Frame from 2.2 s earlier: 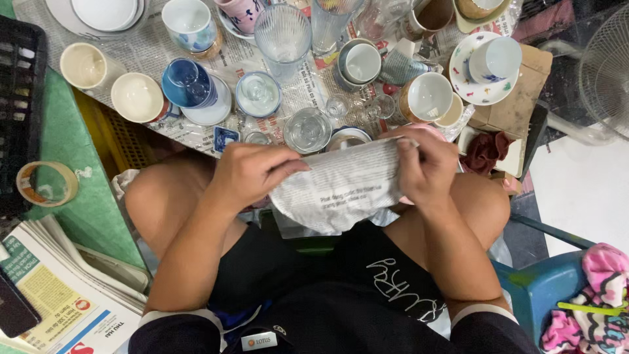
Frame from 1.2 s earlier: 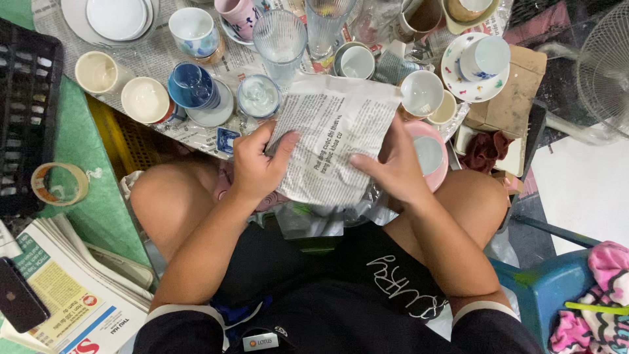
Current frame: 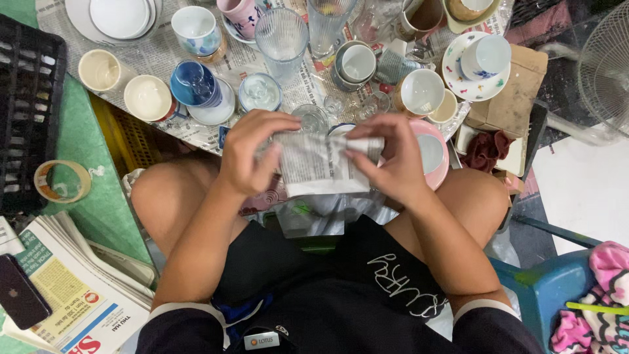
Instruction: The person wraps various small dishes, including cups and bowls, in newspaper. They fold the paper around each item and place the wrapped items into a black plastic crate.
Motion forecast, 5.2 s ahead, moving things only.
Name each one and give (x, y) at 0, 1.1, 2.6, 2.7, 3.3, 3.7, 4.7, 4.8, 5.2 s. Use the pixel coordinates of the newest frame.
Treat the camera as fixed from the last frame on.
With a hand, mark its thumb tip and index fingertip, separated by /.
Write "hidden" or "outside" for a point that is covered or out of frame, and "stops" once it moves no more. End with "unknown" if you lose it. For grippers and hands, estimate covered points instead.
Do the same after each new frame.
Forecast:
newspaper sheet with black headline: (324, 164) (334, 186) (328, 156) (329, 155) (328, 152) (340, 160) (317, 158) (315, 156) (288, 178)
left hand: (280, 149)/(293, 132) (318, 180)/(318, 160) (287, 150)/(300, 157) (284, 150)/(298, 157) (317, 155)/(315, 141) (317, 162)/(315, 159) (302, 147)/(310, 148) (295, 146)/(306, 146) (271, 176)/(272, 162)
right hand: (349, 155)/(368, 122) (355, 159)/(349, 148) (370, 152)/(357, 156) (370, 150)/(363, 148) (343, 151)/(343, 134) (361, 132)/(351, 129) (342, 162)/(330, 155) (344, 158)/(330, 145) (307, 173)/(302, 155)

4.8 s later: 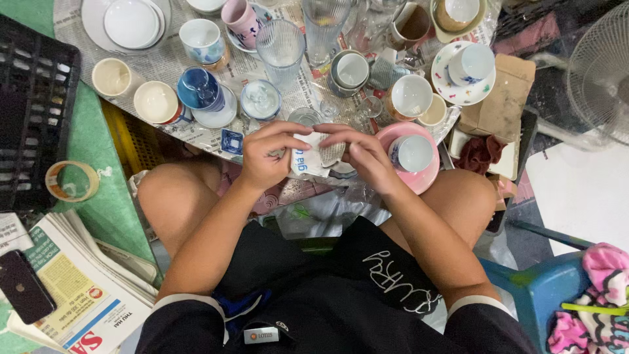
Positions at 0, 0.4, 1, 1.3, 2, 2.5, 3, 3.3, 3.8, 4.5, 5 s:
newspaper sheet with black headline: (314, 154) (289, 172) outside outside hidden hidden hidden hidden hidden hidden hidden
left hand: (295, 145)/(306, 144) (273, 169)/(274, 156) outside outside outside (73, 192)/(65, 165) (340, 154)/(355, 133) (347, 140)/(356, 114) (350, 162)/(365, 139) (342, 152)/(351, 126) (314, 131)/(313, 89)
right hand: (342, 156)/(329, 143) (307, 169)/(302, 152) (172, 247)/(140, 228) (165, 267)/(136, 246) (171, 295)/(139, 268) (242, 268)/(222, 245) (347, 171)/(343, 158) (389, 104)/(383, 92) outside outside (396, 67)/(379, 60)

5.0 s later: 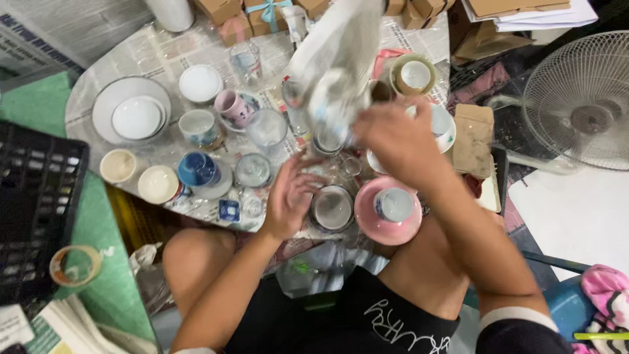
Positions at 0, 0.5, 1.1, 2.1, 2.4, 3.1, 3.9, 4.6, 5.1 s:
newspaper sheet with blue headline: (334, 79) (336, 180) (348, 208) (326, 193) (313, 186) (204, 131) (248, 149) (304, 222) (349, 205)
white bowl with turquoise center: hidden hidden hidden (351, 187) (354, 172) (352, 130) (347, 130) (341, 136) (341, 136)
left hand: (308, 197)/(303, 159) (313, 222)/(306, 177) (337, 227)/(337, 193) (304, 194)/(303, 183) (287, 185)/(288, 174) (151, 172)/(151, 157) (186, 171)/(178, 161) (281, 194)/(290, 190) (309, 226)/(290, 182)
right hand: (371, 139)/(356, 135) (335, 219)/(333, 198) (356, 213)/(362, 207) (359, 189)/(360, 186) (365, 177)/(361, 169) (362, 125)/(370, 121) (352, 129)/(364, 121) (322, 257)/(324, 190) (356, 213)/(351, 212)

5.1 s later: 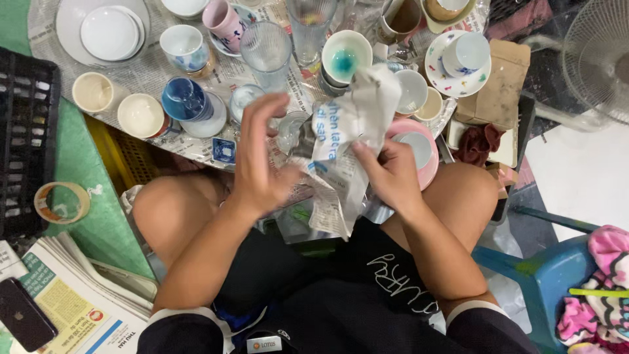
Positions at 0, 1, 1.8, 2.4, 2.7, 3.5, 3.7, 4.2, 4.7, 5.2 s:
newspaper sheet with blue headline: (349, 143) (335, 164) (329, 156) (322, 176) (319, 168) (324, 193) (337, 183) (332, 184) (332, 149) (329, 150)
left hand: (305, 153)/(283, 101) (301, 147)/(302, 129) (281, 123)/(288, 113) (282, 125)/(276, 120) (287, 129)/(284, 123) (319, 163)/(315, 154) (309, 157)/(304, 149) (324, 170)/(319, 161) (302, 134)/(296, 132) (300, 143)/(303, 126)
right hand: (357, 148)/(352, 148) (364, 148)/(373, 119) (382, 148)/(364, 143) (392, 131)/(375, 112) (346, 165)/(347, 144) (350, 154)/(345, 146) (377, 134)/(372, 129) (352, 162)/(356, 137) (360, 141)/(384, 103) (357, 141)/(359, 130)

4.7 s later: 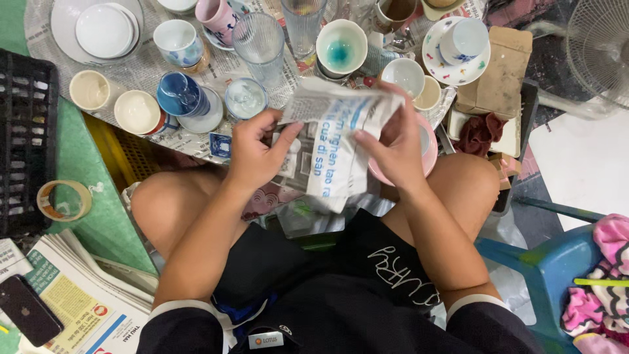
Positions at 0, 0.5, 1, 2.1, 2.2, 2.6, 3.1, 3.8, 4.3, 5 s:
newspaper sheet with blue headline: (329, 143) (327, 143) (330, 149) (329, 178) (329, 179) (337, 163) (330, 135) (325, 148) (324, 156) (322, 131)
left hand: (298, 127)/(293, 125) (297, 136)/(300, 119) (278, 136)/(291, 139) (329, 169)/(327, 156) (325, 164)/(324, 155) (326, 162)/(317, 157) (310, 136)/(313, 119) (293, 144)/(308, 131) (311, 144)/(316, 129) (310, 136)/(301, 131)
right hand: (358, 134)/(383, 94) (356, 134)/(358, 122) (383, 136)/(370, 148) (343, 154)/(342, 140) (342, 146)/(343, 137) (343, 144)/(368, 98) (344, 138)/(344, 122) (339, 144)/(348, 112) (346, 139)/(340, 128) (343, 149)/(346, 121)

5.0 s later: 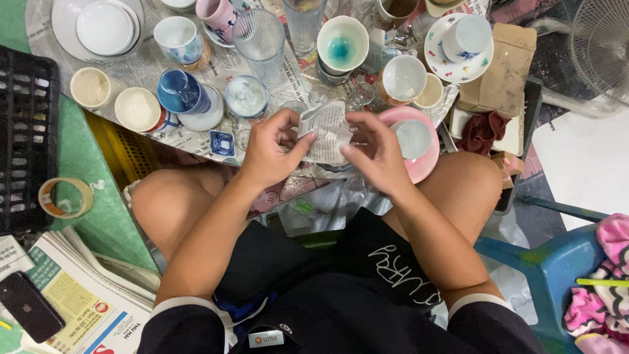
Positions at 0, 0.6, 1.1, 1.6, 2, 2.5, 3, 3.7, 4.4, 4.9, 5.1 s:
newspaper sheet with blue headline: (324, 133) (321, 148) (290, 163) (4, 258) outside outside hidden hidden hidden hidden hidden
left hand: (313, 138)/(304, 133) (302, 137)/(311, 140) (281, 163)/(284, 149) outside outside outside outside (258, 200)/(267, 180) (310, 151)/(313, 129) (303, 147)/(301, 125) (301, 142)/(295, 123)
right hand: (345, 151)/(348, 122) (349, 162)/(338, 153) (310, 163)/(308, 149) (138, 273)/(103, 255) (132, 294)/(91, 273) (147, 291)/(111, 265) (161, 300)/(126, 268) (272, 204)/(262, 192) outside outside outside

